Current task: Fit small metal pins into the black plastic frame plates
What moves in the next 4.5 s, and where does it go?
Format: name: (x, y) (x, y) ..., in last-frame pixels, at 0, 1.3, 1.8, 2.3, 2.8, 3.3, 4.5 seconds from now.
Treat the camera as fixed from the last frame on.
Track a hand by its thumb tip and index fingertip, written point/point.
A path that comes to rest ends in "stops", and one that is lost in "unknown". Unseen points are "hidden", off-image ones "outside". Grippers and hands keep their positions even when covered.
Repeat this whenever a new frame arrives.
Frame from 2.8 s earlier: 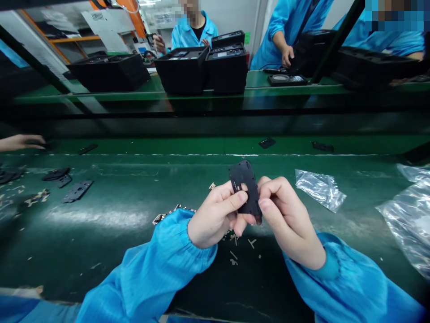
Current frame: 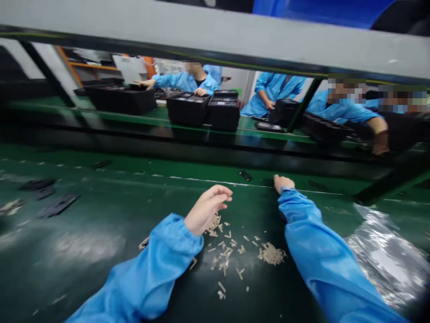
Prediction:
black plastic frame plate: hidden (229, 186) (232, 204) (232, 196) (233, 195) stops
left hand: (228, 197)/(229, 195) (216, 198)/(225, 196) (226, 218)/(226, 220) (229, 210)/(229, 214) stops
right hand: (269, 181)/(272, 178) (224, 227)/(222, 228) (232, 219)/(228, 218) (232, 213)/(232, 214) (236, 210)/(233, 214) (236, 211)/(232, 215) (240, 211)/(240, 216)

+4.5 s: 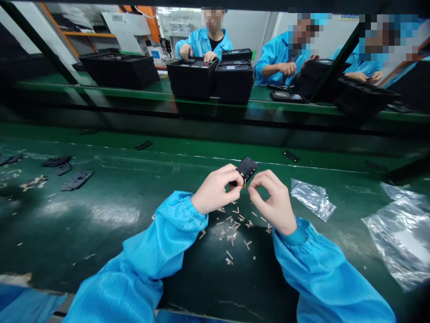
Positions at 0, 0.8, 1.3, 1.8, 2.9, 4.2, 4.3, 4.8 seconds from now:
black plastic frame plate: (245, 170) (246, 171) (239, 166) (248, 175) (236, 172) (239, 181) stops
small metal pin with amber tab: hidden hidden (240, 181) (245, 191) hidden hidden hidden hidden
left hand: (238, 186)/(241, 190) (238, 187)/(240, 192) (234, 182)/(235, 186) (241, 191)/(240, 193) (235, 172)/(232, 166) (238, 181)/(235, 181) stops
right hand: (251, 187)/(251, 192) (246, 188)/(243, 191) (256, 185)/(254, 196) (255, 192)/(249, 191) (261, 186)/(262, 188) (256, 193)/(254, 198) (255, 193)/(253, 198) (252, 193)/(254, 198)

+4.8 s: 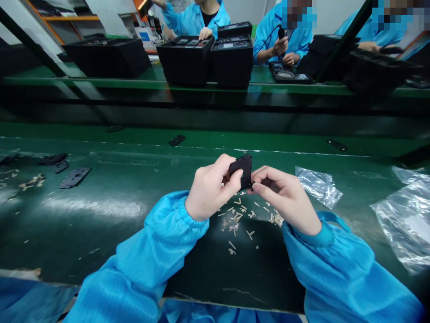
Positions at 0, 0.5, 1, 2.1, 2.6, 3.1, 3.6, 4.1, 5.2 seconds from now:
black plastic frame plate: (240, 172) (241, 174) (241, 174) (237, 178) (235, 185) (237, 186) (246, 180) (249, 179) (242, 173)
left hand: (237, 171)/(238, 171) (240, 171)/(238, 172) (239, 172)/(238, 172) (236, 172)/(233, 170) (229, 179)/(231, 174) (233, 174)/(231, 174) (246, 174)/(240, 173) (250, 171)/(246, 176) (243, 170)/(237, 172)
right hand: (254, 184)/(256, 189) (254, 186)/(257, 191) (256, 187)/(259, 191) (259, 196)/(264, 201) (256, 203)/(262, 210) (252, 199)/(258, 206) (262, 192)/(266, 202) (271, 182)/(268, 193) (264, 176)/(268, 193)

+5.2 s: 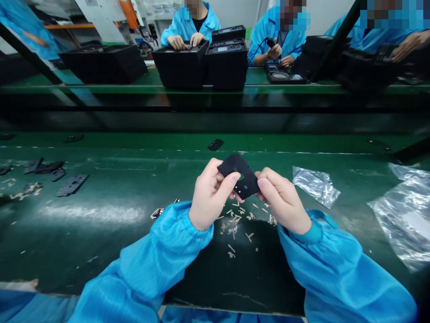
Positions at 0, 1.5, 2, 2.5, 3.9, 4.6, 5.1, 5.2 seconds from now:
black plastic frame plate: (239, 176) (345, 141) stops
black plastic frame plate: (216, 144) (220, 130) (212, 148) (224, 169) (225, 165) (223, 165) (234, 165) (236, 165)
left hand: (238, 173)/(233, 175) (222, 137)/(220, 131) (215, 152)/(211, 144) (223, 180)/(225, 180) (225, 173)/(226, 175) (225, 175)/(226, 176) (235, 176)/(236, 179) (237, 176)/(239, 179)
right hand: (259, 178)/(264, 195) (230, 182)/(231, 178) (225, 186)/(226, 183) (232, 178)/(226, 173) (231, 175)/(230, 178) (243, 182)/(242, 187) (245, 177)/(244, 180) (245, 178)/(243, 181)

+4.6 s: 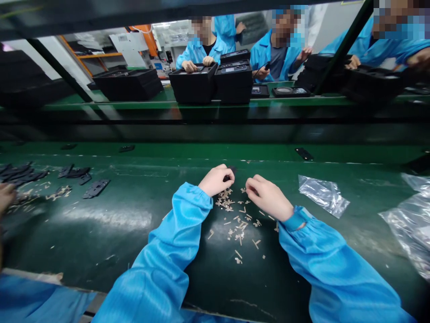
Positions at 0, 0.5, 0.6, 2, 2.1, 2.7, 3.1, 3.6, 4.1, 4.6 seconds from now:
black plastic frame plate: (230, 173) (241, 173) (243, 173) (246, 171) (246, 171) (241, 169) (244, 170) (250, 175) (251, 175) (246, 172)
left hand: (232, 183)/(233, 184) (241, 183)/(243, 186) (244, 183)/(245, 186) (245, 183)/(246, 187) (245, 183)/(247, 187) (242, 181)/(242, 184) (244, 179)/(242, 182) (251, 184)/(246, 187) (252, 182)/(256, 184) (252, 185)/(244, 154)
right hand: (250, 189)/(248, 194) (251, 184)/(251, 187) (252, 185)/(249, 188) (255, 183)/(253, 186) (254, 183)/(252, 186) (258, 182)/(256, 187) (261, 186)/(253, 187) (266, 187)/(257, 188) (265, 186)/(264, 189) (266, 185)/(269, 190)

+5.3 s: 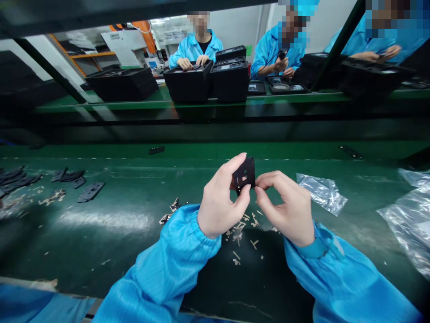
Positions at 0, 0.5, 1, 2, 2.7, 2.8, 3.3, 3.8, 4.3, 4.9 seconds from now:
black plastic frame plate: (245, 175) (245, 175) (245, 175) (243, 175) (244, 176) (244, 176) (244, 177) (244, 180) (245, 184) (249, 186)
left hand: (247, 187)/(244, 155) (247, 188)/(248, 156) (248, 189)/(246, 155) (246, 188)/(244, 154) (248, 190)/(247, 155) (249, 191)/(248, 156) (249, 190)/(245, 156) (251, 191)/(242, 154) (253, 194)/(243, 160) (259, 195)/(249, 160)
right hand: (261, 188)/(260, 194) (259, 186)/(261, 192) (259, 187)/(262, 194) (262, 189)/(262, 193) (260, 191)/(262, 194) (260, 191)/(262, 195) (262, 191)/(265, 196) (264, 198)/(268, 205) (262, 203)/(269, 211) (263, 202)/(268, 210)

